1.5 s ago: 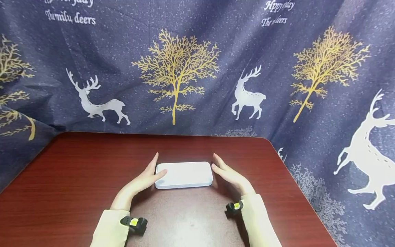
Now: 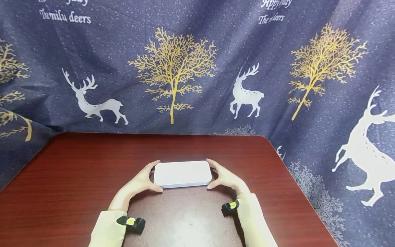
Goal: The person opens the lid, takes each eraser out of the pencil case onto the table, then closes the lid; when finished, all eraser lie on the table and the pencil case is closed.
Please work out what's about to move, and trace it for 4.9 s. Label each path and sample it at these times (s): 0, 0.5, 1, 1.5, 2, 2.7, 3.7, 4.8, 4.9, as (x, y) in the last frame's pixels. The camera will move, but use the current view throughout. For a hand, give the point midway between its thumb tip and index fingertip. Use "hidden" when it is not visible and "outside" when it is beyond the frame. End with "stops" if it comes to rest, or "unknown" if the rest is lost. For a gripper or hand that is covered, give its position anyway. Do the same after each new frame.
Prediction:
light blue hinged pencil case: (183, 174) (183, 174) (183, 174) (183, 174) (183, 174) (183, 174) (183, 173) (183, 166) (183, 165)
left hand: (160, 176) (160, 176) (160, 176) (160, 176) (160, 176) (160, 174) (157, 170) (156, 150) (156, 150)

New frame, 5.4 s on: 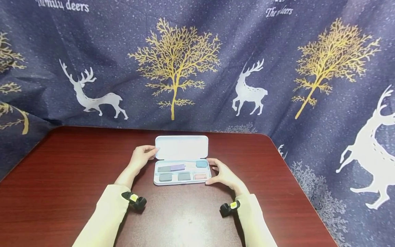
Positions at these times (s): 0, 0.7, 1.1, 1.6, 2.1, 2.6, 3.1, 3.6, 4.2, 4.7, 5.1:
left hand: (156, 149) (156, 149) (158, 148) (160, 148) (157, 149) (163, 161) (169, 167) stops

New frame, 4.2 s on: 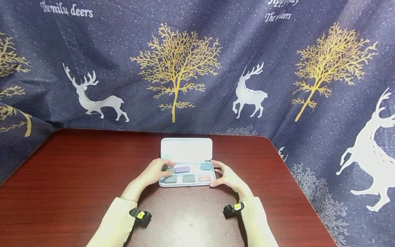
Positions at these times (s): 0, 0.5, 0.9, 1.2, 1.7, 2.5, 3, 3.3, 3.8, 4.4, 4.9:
gray-green eraser: (169, 170) (169, 170) (169, 170) (168, 170) (168, 169) (161, 165) (152, 170) stops
left hand: (172, 170) (172, 170) (171, 170) (171, 169) (171, 170) (163, 161) (155, 167) (155, 169) (156, 169) (156, 168) (164, 164)

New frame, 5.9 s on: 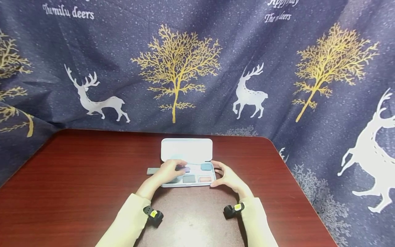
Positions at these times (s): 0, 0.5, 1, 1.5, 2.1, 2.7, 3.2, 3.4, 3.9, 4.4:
purple eraser: (184, 169) (184, 170) (184, 170) (184, 170) (184, 171) (185, 171) (184, 171) (182, 168) (170, 164) (154, 164)
left hand: (184, 169) (185, 170) (185, 170) (185, 171) (184, 171) (183, 171) (183, 171) (181, 169) (168, 163) (153, 163)

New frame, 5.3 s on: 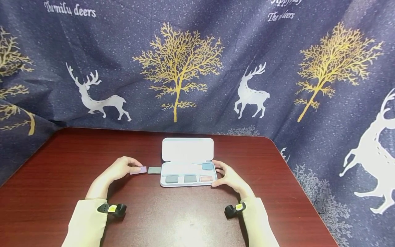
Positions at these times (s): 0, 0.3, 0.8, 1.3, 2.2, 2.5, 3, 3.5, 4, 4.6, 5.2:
left hand: (139, 170) (141, 170) (142, 169) (142, 168) (142, 167) (145, 163) (163, 162) (184, 167) (197, 168) stops

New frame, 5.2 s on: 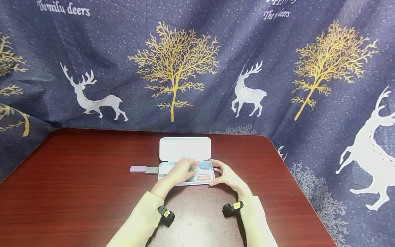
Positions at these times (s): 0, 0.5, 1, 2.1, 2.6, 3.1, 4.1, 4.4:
white eraser: (194, 167) (195, 167) (195, 166) (194, 167) (194, 167) (192, 166) (155, 162) (143, 162)
left hand: (197, 170) (194, 167) (193, 167) (194, 167) (193, 167) (192, 167) (155, 162) (143, 161)

